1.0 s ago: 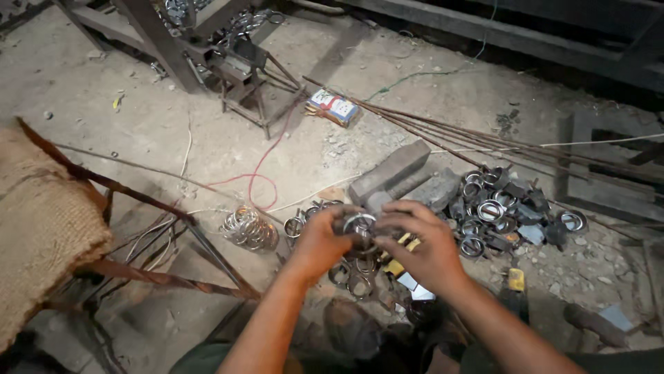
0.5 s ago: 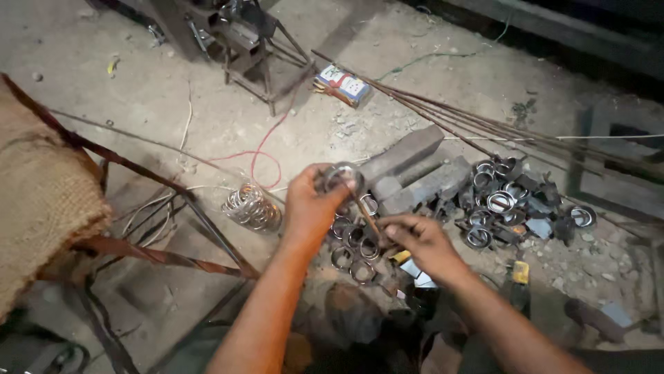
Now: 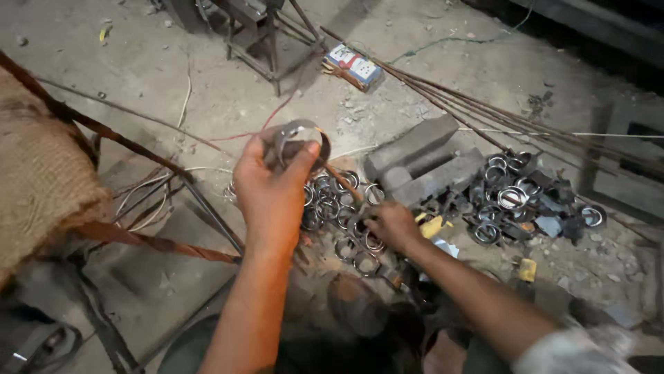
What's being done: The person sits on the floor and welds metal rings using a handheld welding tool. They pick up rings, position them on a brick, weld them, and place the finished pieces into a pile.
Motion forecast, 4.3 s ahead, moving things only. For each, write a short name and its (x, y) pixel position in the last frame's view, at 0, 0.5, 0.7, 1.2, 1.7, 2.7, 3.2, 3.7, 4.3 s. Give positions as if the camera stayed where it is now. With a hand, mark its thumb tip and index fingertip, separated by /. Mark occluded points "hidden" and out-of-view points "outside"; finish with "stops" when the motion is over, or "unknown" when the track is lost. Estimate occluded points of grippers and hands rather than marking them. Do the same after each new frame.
dark metal band with thin handle: (302, 146) (307, 146) (311, 152) (383, 203) (375, 213) (384, 210) (378, 204) (364, 193) (375, 190)
shiny steel ring: hidden hidden hidden (399, 199) (380, 209) (386, 205) (383, 199) (365, 189) (376, 186)
left hand: (312, 148)/(296, 133) (317, 145)/(302, 128) (321, 153)/(306, 136) (395, 216)/(386, 184) (384, 222)/(382, 196) (387, 214)/(381, 186) (378, 210)/(375, 183) (374, 192)/(364, 167) (381, 198)/(381, 164)
right hand: (367, 223)/(367, 216) (346, 212)/(346, 213) (357, 208)/(360, 207) (428, 206)/(426, 193) (405, 230)/(400, 216) (412, 216)/(403, 212) (406, 214)/(397, 209) (384, 236)/(378, 232) (397, 224)/(391, 225)

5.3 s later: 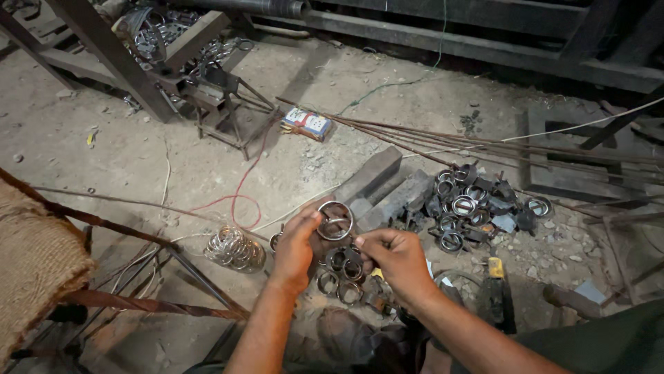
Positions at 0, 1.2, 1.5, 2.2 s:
left hand: (317, 214)/(334, 202) (323, 214)/(334, 197) (326, 218)/(318, 189) (328, 218)/(305, 192)
right hand: (361, 241)/(356, 244) (361, 243)/(359, 240) (363, 239)/(361, 234) (373, 227)/(372, 210)

